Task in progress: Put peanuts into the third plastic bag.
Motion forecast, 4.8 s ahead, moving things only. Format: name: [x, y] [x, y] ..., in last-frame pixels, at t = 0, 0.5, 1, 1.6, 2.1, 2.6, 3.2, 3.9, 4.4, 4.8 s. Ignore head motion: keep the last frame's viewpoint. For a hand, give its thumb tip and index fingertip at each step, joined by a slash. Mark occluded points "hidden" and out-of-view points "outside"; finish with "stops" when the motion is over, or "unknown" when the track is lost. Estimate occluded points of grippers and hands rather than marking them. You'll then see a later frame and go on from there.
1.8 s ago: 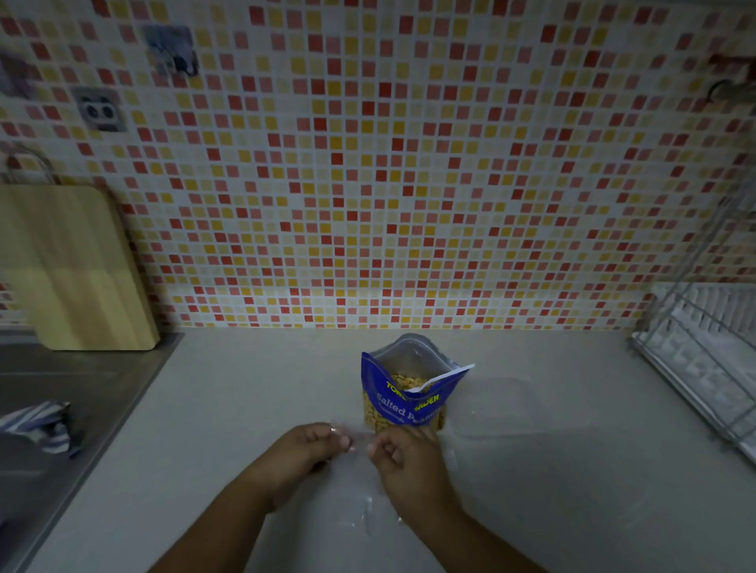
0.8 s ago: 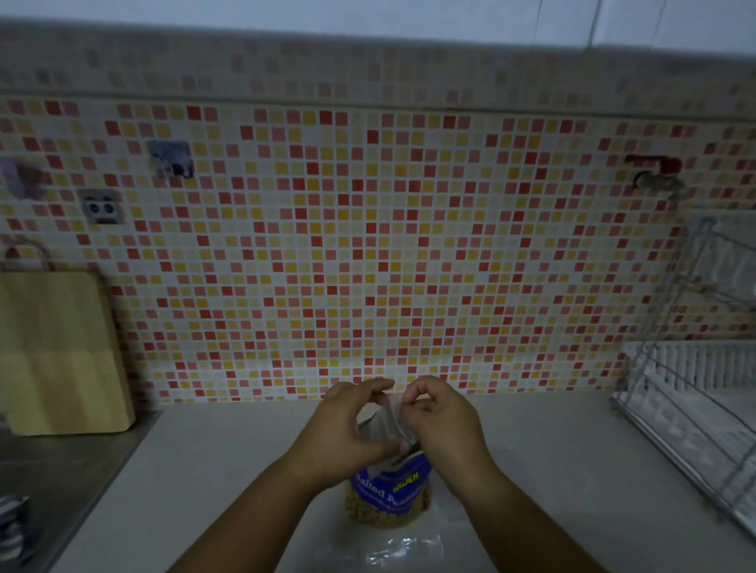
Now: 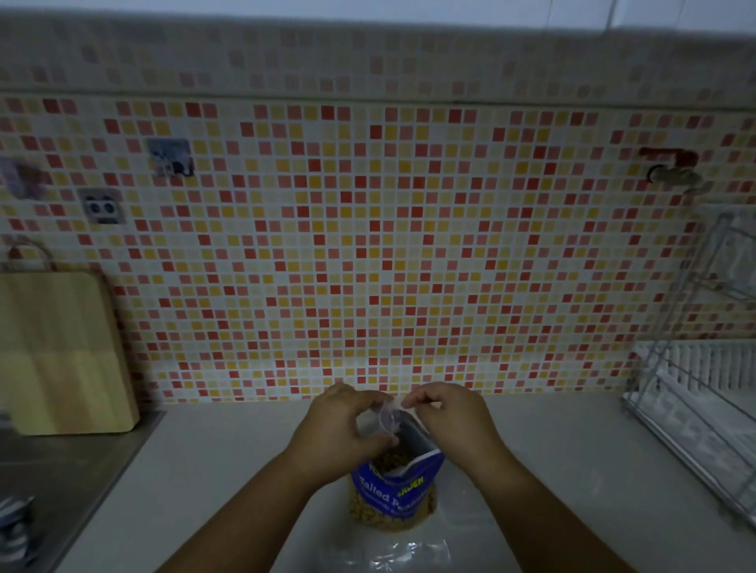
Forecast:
white plastic spoon: [419, 460] [403, 470] [393, 451] [394, 457] [395, 462] [408, 445] [428, 423] [406, 434] [389, 467] [403, 449]
small clear plastic bag: [387, 423] [372, 430] [369, 427] [367, 426] [366, 425] [349, 413] [388, 430] [361, 430] [361, 425] [351, 431]
left hand: [396, 432]/[396, 392] [392, 447]/[392, 419] [389, 439]/[381, 406] [387, 436]/[382, 414] [386, 429]/[382, 413] [372, 423]/[361, 391] [401, 441]/[394, 411] [386, 415]/[376, 395] [384, 425]/[373, 400] [375, 410]/[369, 390]
right hand: [416, 400]/[397, 404] [410, 445]/[412, 411] [414, 439]/[411, 426] [397, 451]/[399, 430] [383, 461]/[417, 437] [444, 454]/[444, 455] [460, 417]/[448, 407] [431, 422]/[418, 413] [393, 453]/[406, 436] [426, 435]/[430, 445]

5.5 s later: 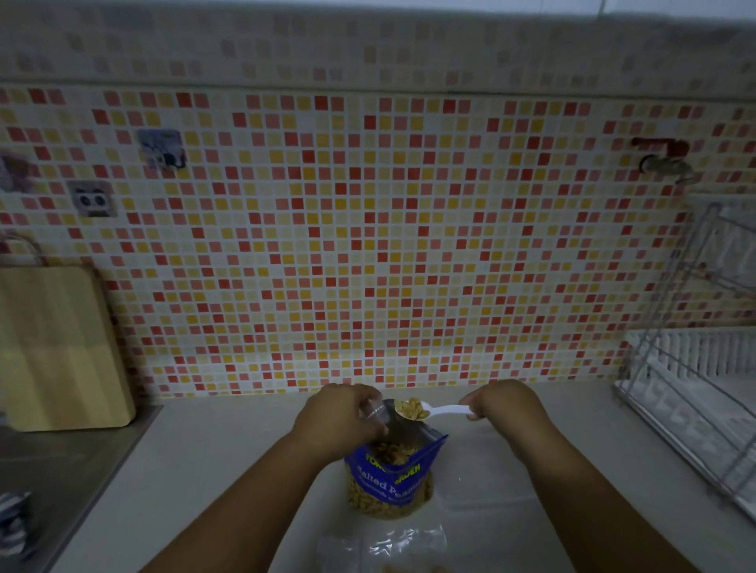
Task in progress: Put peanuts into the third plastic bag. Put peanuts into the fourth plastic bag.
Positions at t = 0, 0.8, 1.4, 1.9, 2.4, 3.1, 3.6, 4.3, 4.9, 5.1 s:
white plastic spoon: [433, 410] [393, 394] [400, 454] [413, 448] stops
small clear plastic bag: [374, 415] [379, 402] [362, 406] [360, 497] outside [417, 568] [415, 564] outside outside outside
small clear plastic bag: [339, 554] [339, 554] [339, 554] [339, 554] [339, 554] [339, 554] [339, 554] outside outside outside
left hand: [388, 426]/[382, 389] [403, 403]/[398, 389] [381, 386]/[375, 368] [393, 464]/[379, 435] [396, 541]/[399, 557] [397, 531]/[396, 541] [391, 533]/[389, 525] [313, 558]/[312, 561] [297, 540]/[304, 541] [311, 533]/[315, 549]
right hand: [471, 414]/[467, 406] [413, 386]/[403, 388] [412, 429]/[409, 430] [369, 489]/[369, 482] outside/[410, 568] [430, 538]/[431, 543] [429, 533]/[431, 538] [424, 531]/[428, 542] [416, 534]/[418, 544] [377, 544]/[377, 540]

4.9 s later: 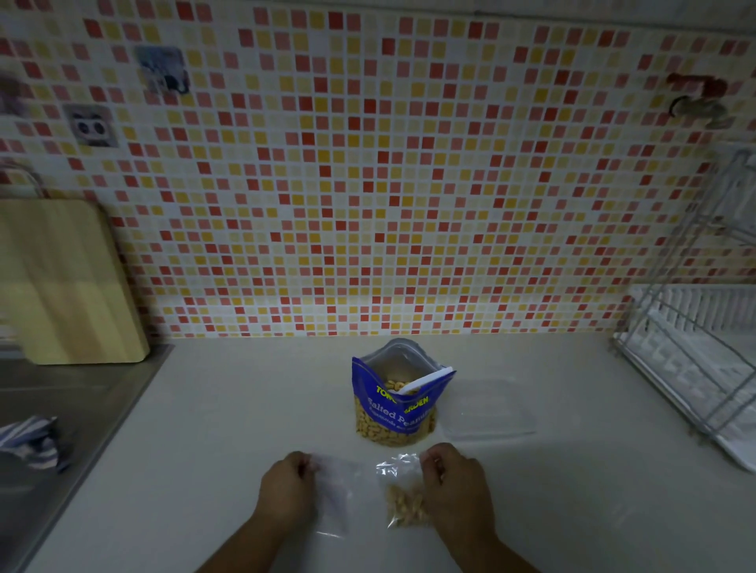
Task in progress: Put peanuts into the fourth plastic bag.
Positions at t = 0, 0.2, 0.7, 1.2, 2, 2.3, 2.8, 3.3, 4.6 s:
white plastic spoon: [423, 380] [423, 380] [423, 380] [423, 380] [423, 380] [423, 380] [413, 385] [399, 369] [407, 379]
small clear plastic bag: [404, 491] [418, 477] stops
small clear plastic bag: [333, 494] [337, 492] [372, 493] [382, 450] [397, 340] [396, 336] [382, 334] [375, 333] [370, 350]
left hand: [311, 460]/[317, 462] [326, 454]/[330, 466] [375, 455]/[369, 458] [386, 452]/[361, 437] [422, 363]/[425, 316] [419, 354]/[421, 320] [401, 349]/[397, 316] [393, 342]/[387, 320] [392, 344]/[385, 342]
right hand: [422, 457]/[424, 465] [388, 462]/[387, 460] [374, 448]/[370, 448] [389, 433]/[379, 423] [413, 336]/[393, 321] [408, 336]/[390, 323] [417, 351]/[426, 352] [423, 358]/[421, 336] [442, 366]/[443, 373]

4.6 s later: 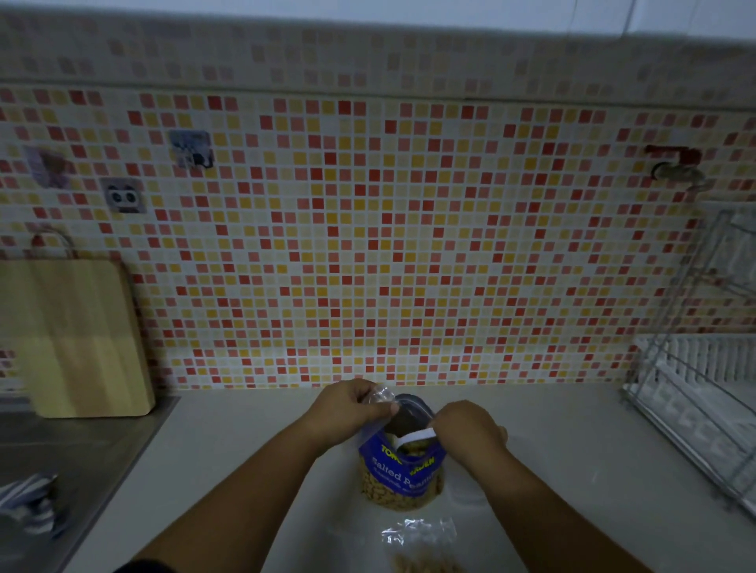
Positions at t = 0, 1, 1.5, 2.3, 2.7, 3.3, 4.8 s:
white plastic spoon: [412, 437] [445, 406] [420, 385] [408, 445] [414, 442] [445, 409] hidden
small clear plastic bag: [374, 411] [394, 406] [409, 398] [375, 393] [372, 386] [381, 397] [377, 449]
left hand: [396, 402]/[390, 399] [407, 425]/[404, 385] [428, 402]/[419, 381] [389, 369]/[389, 360] [388, 364]/[388, 359] [397, 409]/[392, 379] [384, 412]/[391, 384]
right hand: [448, 424]/[449, 430] [492, 408]/[491, 400] [447, 366]/[428, 365] [409, 434]/[424, 418] [444, 428]/[449, 434] [493, 416]/[492, 425] [402, 420]/[395, 402]

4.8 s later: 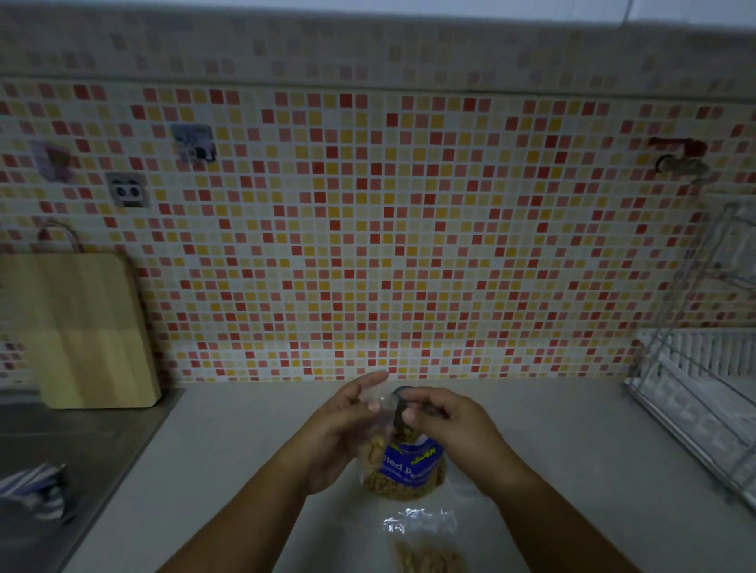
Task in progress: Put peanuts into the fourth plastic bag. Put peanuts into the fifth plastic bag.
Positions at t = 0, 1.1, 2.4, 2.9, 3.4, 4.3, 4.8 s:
white plastic spoon: hidden [435, 432] hidden hidden hidden [414, 437] [414, 431]
small clear plastic bag: [377, 436] [377, 542] [401, 532] stops
small clear plastic bag: hidden outside [378, 438] [403, 397] [400, 405] [386, 400] [385, 405]
left hand: [384, 403]/[391, 375] [351, 511]/[357, 509] [385, 411]/[381, 418] [429, 423]/[414, 347] [425, 408]/[420, 376] [397, 409]/[398, 379] [393, 419]/[394, 395]
right hand: [403, 410]/[395, 393] [387, 522]/[385, 521] [406, 389]/[397, 393] [423, 393]/[410, 384] [420, 379]/[404, 375] [425, 424]/[424, 395] [414, 430]/[422, 413]

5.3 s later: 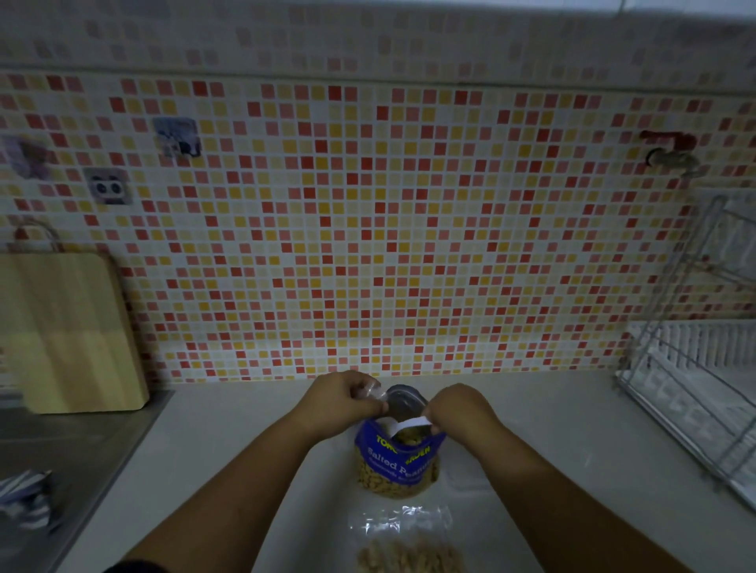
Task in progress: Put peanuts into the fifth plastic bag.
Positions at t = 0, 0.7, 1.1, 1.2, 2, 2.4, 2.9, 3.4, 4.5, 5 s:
white plastic spoon: [408, 424] [436, 397] [418, 390] [409, 383] [400, 437] [408, 427] [430, 407] [431, 390] [414, 437] [414, 437]
small clear plastic bag: [369, 396] [381, 402] [403, 395] [394, 394] [362, 411] [363, 410] [374, 391] [403, 400] [366, 415] [377, 439]
left hand: [385, 403]/[381, 386] [390, 411]/[388, 377] [419, 403]/[415, 379] [416, 392]/[411, 372] [387, 396]/[383, 379] [386, 394]/[383, 377] [389, 400]/[383, 368] [411, 411]/[409, 383] [379, 391]/[361, 375] [383, 406]/[372, 393]
right hand: [432, 417]/[435, 423] [478, 404]/[469, 392] [430, 376]/[422, 379] [430, 374]/[415, 371] [407, 426]/[412, 410] [434, 415]/[440, 426] [472, 413]/[475, 408] [460, 380]/[459, 378] [402, 399]/[397, 399] [399, 394]/[388, 392]

